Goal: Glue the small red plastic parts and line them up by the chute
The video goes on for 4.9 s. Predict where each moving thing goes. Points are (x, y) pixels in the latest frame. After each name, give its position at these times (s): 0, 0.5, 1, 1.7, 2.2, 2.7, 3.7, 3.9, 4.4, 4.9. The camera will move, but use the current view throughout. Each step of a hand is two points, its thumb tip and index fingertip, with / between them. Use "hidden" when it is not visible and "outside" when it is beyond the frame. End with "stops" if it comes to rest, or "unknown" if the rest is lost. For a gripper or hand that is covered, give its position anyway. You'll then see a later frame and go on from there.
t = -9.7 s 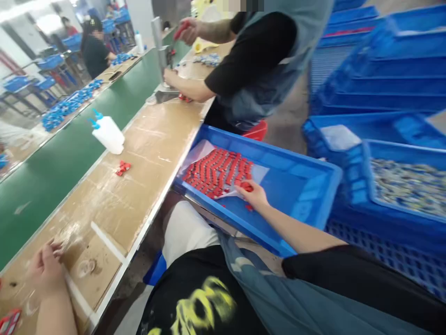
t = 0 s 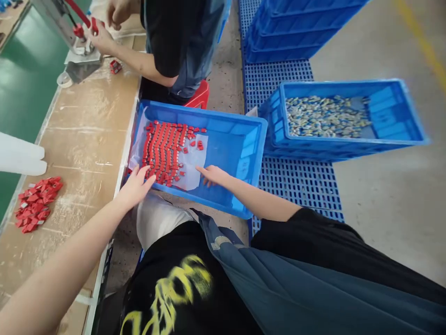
white liner sheet: (187, 167) (185, 165) (184, 164) (179, 158) stops
handful of red plastic parts: hidden hidden hidden (167, 174) (164, 171) (161, 167) (72, 176) (45, 197) (36, 209) hidden
left hand: (153, 177)/(148, 167) (144, 157)/(134, 156) (143, 161)/(139, 154) (157, 168)/(158, 166) (160, 162)/(151, 161) (165, 162)/(162, 163) (75, 174)/(74, 171) (45, 197)/(47, 193) (58, 221)/(42, 215) (92, 208)/(61, 197)
right hand: (194, 167)/(201, 177) (193, 129)/(201, 126) (172, 136)/(172, 131) (188, 164)/(186, 168) (173, 163)/(171, 169) (165, 160)/(158, 163) (71, 173)/(65, 175) (45, 194)/(43, 190) (35, 203)/(30, 201) (129, 158)/(122, 153)

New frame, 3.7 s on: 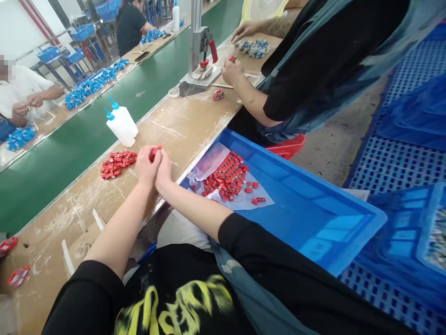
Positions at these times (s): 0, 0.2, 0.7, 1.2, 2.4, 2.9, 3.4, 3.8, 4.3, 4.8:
white liner sheet: (233, 186) (233, 186) (233, 186) (233, 186) (212, 194) (214, 194) (222, 193) (220, 189) (233, 189) (232, 195)
handful of red plastic parts: (154, 154) (129, 158) (119, 162) hidden hidden hidden hidden hidden hidden hidden
batch of red plastic parts: (227, 177) (227, 177) (227, 177) (227, 177) (214, 173) (214, 175) (221, 174) (222, 174) (241, 175) (241, 181)
left hand: (159, 153)/(158, 151) (130, 158)/(131, 156) (127, 178)/(121, 168) (153, 183)/(143, 163) (204, 165)/(198, 157) (203, 166)/(199, 161) (203, 168)/(197, 161) (200, 170)/(200, 157) (216, 163)/(221, 162) (223, 155)/(224, 153)
right hand: (154, 151)/(148, 150) (132, 156)/(131, 153) (121, 158)/(118, 155) (201, 163)/(196, 156) (218, 145)/(223, 143) (217, 144)/(222, 140) (236, 159)/(235, 158) (261, 188)/(262, 191) (277, 166)/(275, 169) (270, 178)/(270, 173)

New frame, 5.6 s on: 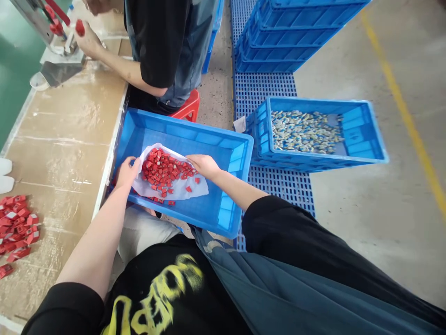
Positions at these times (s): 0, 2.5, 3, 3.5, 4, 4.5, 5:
white liner sheet: (171, 181) (164, 179) (157, 173) outside outside outside outside
batch of red plastic parts: (164, 170) (163, 177) (152, 174) outside outside outside outside
left hand: (138, 163)/(138, 162) (134, 183)/(136, 183) (102, 192)/(104, 193) outside outside outside (17, 313)/outside
right hand: (188, 163)/(183, 160) (191, 162)/(190, 165) (181, 140)/(181, 146) outside outside outside outside

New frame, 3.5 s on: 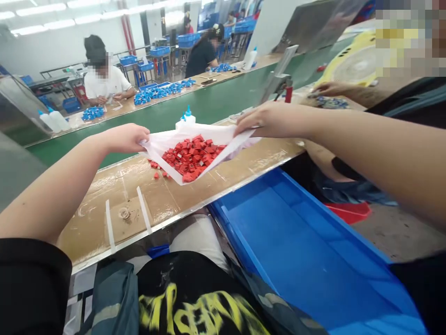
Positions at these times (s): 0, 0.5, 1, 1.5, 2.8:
white liner sheet: (195, 149) (148, 161) (145, 152) (138, 145) (130, 152)
batch of red plastic parts: (192, 156) (142, 171) (142, 165) (140, 169) (143, 176)
left hand: (148, 150)/(141, 152) (120, 181)/(122, 182) (128, 180)/(128, 174) (140, 188)/(138, 167) (142, 190)/(137, 168)
right hand: (237, 137)/(234, 141) (161, 141)/(160, 146) (155, 125)/(155, 130) (142, 120)/(144, 121) (134, 134)/(135, 134)

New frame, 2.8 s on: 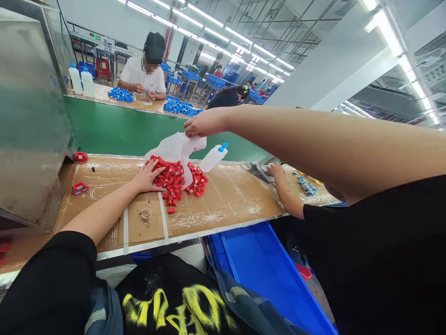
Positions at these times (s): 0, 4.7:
batch of red plastic parts: (169, 179) (164, 170)
left hand: (164, 192)/(165, 168) (178, 149)/(176, 148)

